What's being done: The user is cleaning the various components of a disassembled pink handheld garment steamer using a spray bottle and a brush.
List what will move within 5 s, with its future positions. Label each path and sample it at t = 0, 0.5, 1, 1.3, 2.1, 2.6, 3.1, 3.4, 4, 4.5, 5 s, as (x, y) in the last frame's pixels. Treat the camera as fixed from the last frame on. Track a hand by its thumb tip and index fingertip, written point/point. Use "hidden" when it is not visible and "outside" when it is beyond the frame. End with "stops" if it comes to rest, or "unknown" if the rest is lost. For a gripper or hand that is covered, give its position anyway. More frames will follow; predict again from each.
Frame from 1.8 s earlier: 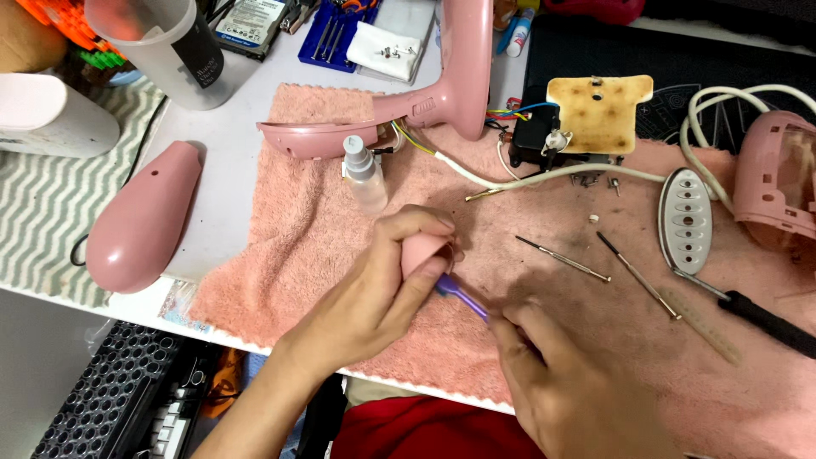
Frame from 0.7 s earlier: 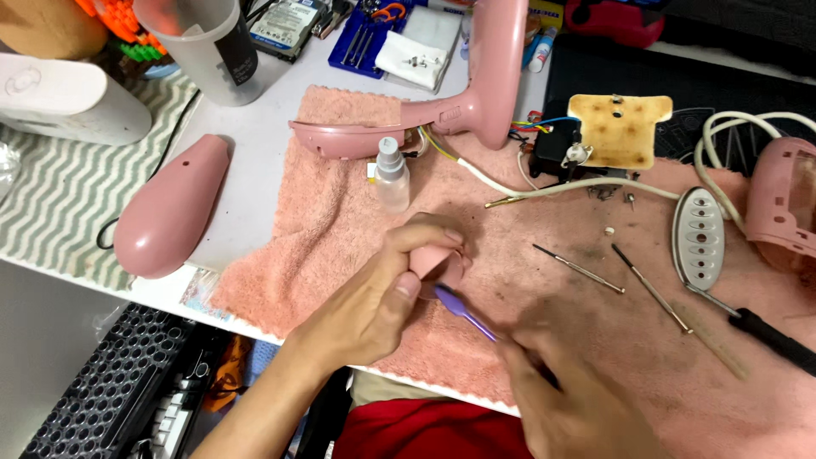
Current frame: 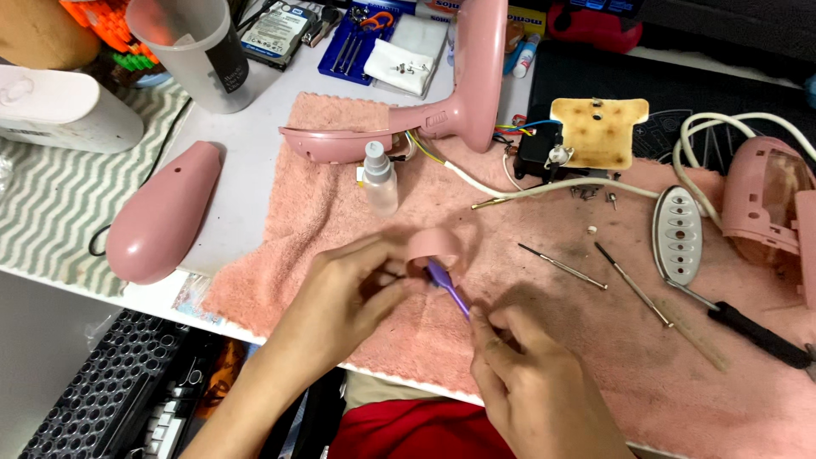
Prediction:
purple toothbrush: (464, 307) (459, 324) (447, 289) (441, 282) (452, 298) (475, 300) (479, 328) (493, 318) (524, 269) (473, 269) (472, 257)
pink plastic trim ring: (432, 252) (427, 263) (409, 254) (411, 253) (412, 254) (442, 253) (479, 233) (485, 235) (479, 224) (446, 229) (447, 229)
left hand: (420, 290)/(419, 277) (415, 292)/(423, 284) (411, 283)/(413, 272) (410, 284)/(410, 276) (410, 285)/(413, 278) (428, 293)/(434, 275) (457, 271)/(439, 281) (465, 271)/(441, 288) (458, 264)/(469, 240) (422, 262)/(428, 270) (424, 266)/(446, 219)
right hand: (478, 350)/(466, 317) (470, 371)/(462, 329) (454, 332)/(449, 292) (445, 326)/(443, 289) (461, 347)/(456, 299) (497, 352)/(485, 305) (495, 354)/(479, 322) (505, 335)/(492, 321) (536, 303)/(521, 297) (483, 309)/(470, 287) (479, 276)/(474, 292)

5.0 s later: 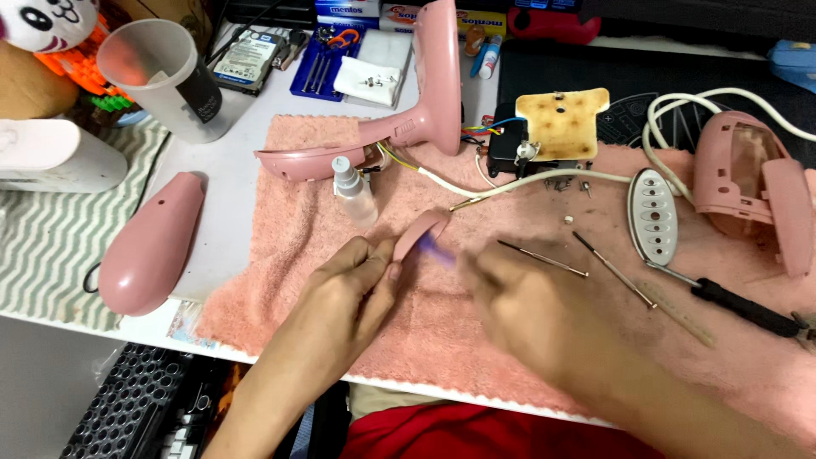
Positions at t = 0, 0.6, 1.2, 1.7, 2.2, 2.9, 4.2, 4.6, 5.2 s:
purple toothbrush: (454, 260) (461, 260) (457, 297) (485, 322) (491, 332) (459, 388) (471, 309) (469, 323) (481, 300)
pink plastic trim ring: (420, 236) (417, 237) (393, 250) (433, 240) (378, 268) (378, 256) (404, 262) (409, 261) (401, 246)
left hand: (400, 274)/(418, 226) (397, 273)/(408, 258) (391, 257)/(396, 203) (423, 302)/(426, 221) (393, 308)/(394, 307) (379, 293)/(366, 292) (398, 296)/(391, 295) (402, 296)/(410, 265) (404, 295)/(398, 260)
right hand: (461, 278)/(461, 294) (483, 289)/(467, 272) (464, 310)/(449, 311) (506, 336)/(482, 314) (511, 347)/(497, 340) (470, 404)/(455, 383) (500, 348)/(493, 343) (497, 351)/(490, 347) (505, 335)/(506, 338)

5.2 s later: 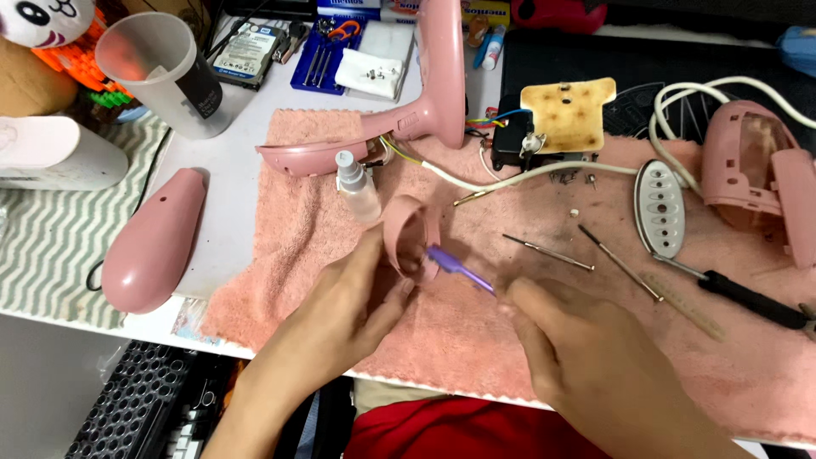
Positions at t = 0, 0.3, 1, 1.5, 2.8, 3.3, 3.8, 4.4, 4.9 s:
purple toothbrush: (491, 291) (465, 321) (436, 300) (447, 273) (578, 312) stops
pink plastic trim ring: (411, 237) (414, 247) (398, 245) (400, 243) (695, 438) hidden hidden outside outside
pink teardrop-shaped handle shell: (153, 242) (153, 242) (153, 242) (153, 242) (153, 242) (153, 242) (154, 223) (213, 320) (201, 330)
left hand: (414, 287)/(408, 251) (401, 292)/(416, 226) (380, 282)/(399, 230) (378, 278)/(392, 230) (555, 422)/(572, 380) (409, 368)/(401, 367) (195, 249)/(112, 184) (165, 303)/(265, 241) (199, 303)/(278, 253)
right hand: (515, 325)/(516, 329) (485, 344)/(480, 347) (480, 310)/(448, 297) (485, 287)/(453, 270) (641, 405)/(650, 388) unknown

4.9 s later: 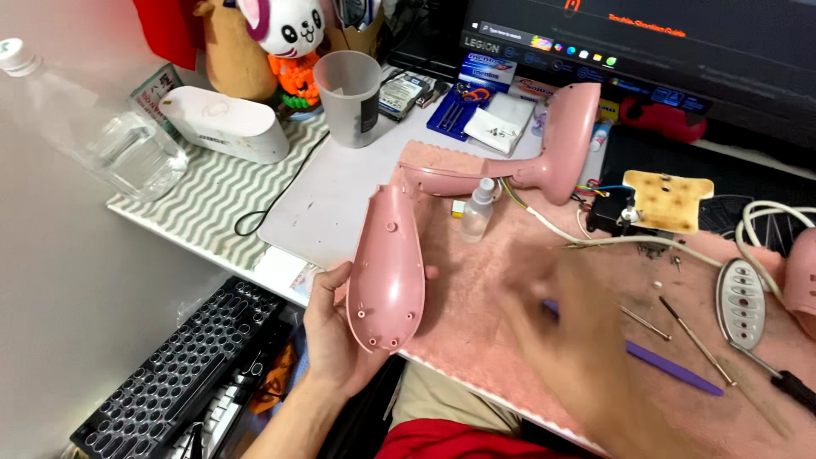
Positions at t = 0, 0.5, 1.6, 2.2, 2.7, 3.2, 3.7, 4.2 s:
pink teardrop-shaped handle shell: (386, 272) (391, 275) (535, 267) (538, 269) (537, 269) (545, 276) (544, 274) (508, 247)
small clear spray bottle: (478, 210) (508, 228) (577, 318) (587, 269) (656, 329) (605, 345) (557, 324) (619, 345)
left hand: (350, 263)/(406, 246) (362, 267)/(419, 249) (482, 242)/(529, 239) (489, 242)/(538, 235) (512, 270)/(524, 229) (528, 307)/(503, 221) (526, 305)/(517, 237) (484, 250)/(485, 222)
right hand: (488, 295)/(513, 251) (503, 230)/(534, 182) (557, 329)/(569, 275) (578, 284)/(582, 222) (621, 327)/(654, 259) (586, 357)/(591, 293) (543, 333)/(551, 279) (582, 351)/(598, 287)

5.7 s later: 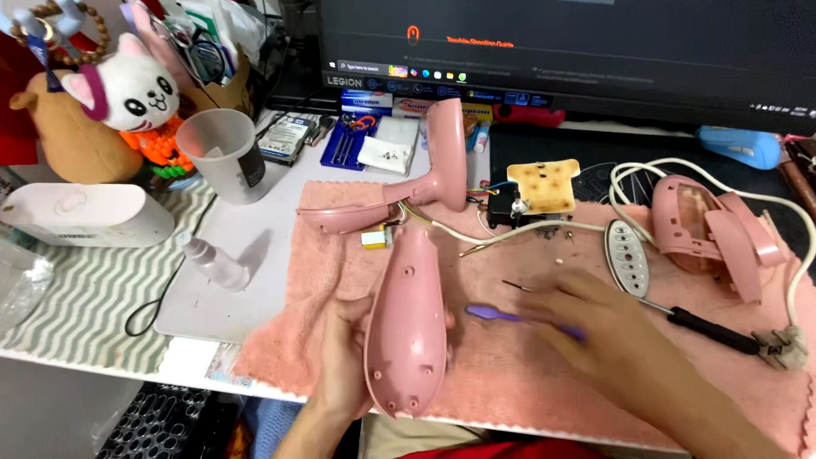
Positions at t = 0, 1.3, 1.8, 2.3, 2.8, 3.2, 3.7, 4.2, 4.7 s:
purple toothbrush: (525, 320) (564, 277) (531, 298) (526, 307) (526, 303) (508, 322) (488, 347) (483, 356) (472, 324)
pink teardrop-shaped handle shell: (407, 321) (410, 364) (411, 368) (412, 369) (410, 369) (413, 364) (402, 359) (406, 338) (414, 322)
left hand: (367, 292)/(438, 299) (404, 314)/(446, 330) (412, 313)/(462, 349) (410, 324)/(454, 377) (405, 325)/(452, 360) (410, 308)/(457, 366) (403, 294)/(452, 304) (390, 287)/(444, 303) (393, 289)/(419, 258)
right hand: (522, 324)/(511, 307) (578, 273)/(573, 274) (545, 292)/(538, 290) (538, 301)/(530, 297) (543, 297)/(531, 292) (536, 306)/(518, 300) (528, 325)/(506, 323) (518, 331)/(499, 334) (498, 320)/(495, 309)

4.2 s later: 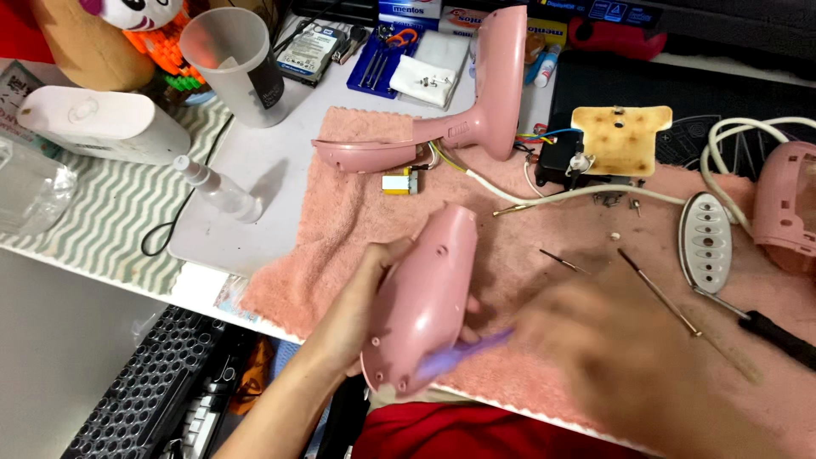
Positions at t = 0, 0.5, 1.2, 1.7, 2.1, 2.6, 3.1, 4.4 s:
purple toothbrush: (505, 335) (499, 298) (490, 289) (529, 212) (514, 213) (462, 291) (464, 293) (477, 324)
pink teardrop-shaped handle shell: (420, 302) (429, 288) (425, 295) (419, 305) (411, 294) (399, 262) (405, 274) (386, 241)
left hand: (408, 243)/(469, 268) (408, 250)/(447, 213) (400, 238)/(473, 278) (411, 252)/(466, 242) (397, 243)/(460, 263) (359, 215)/(435, 237) (371, 223)/(443, 240) (334, 232)/(353, 189)
right hand: (553, 316)/(528, 315) (530, 299)/(529, 286) (551, 260)/(527, 253) (547, 197)/(548, 193) (522, 213)/(552, 207) (517, 289)/(503, 290) (511, 284)/(483, 278) (480, 328)/(481, 331)

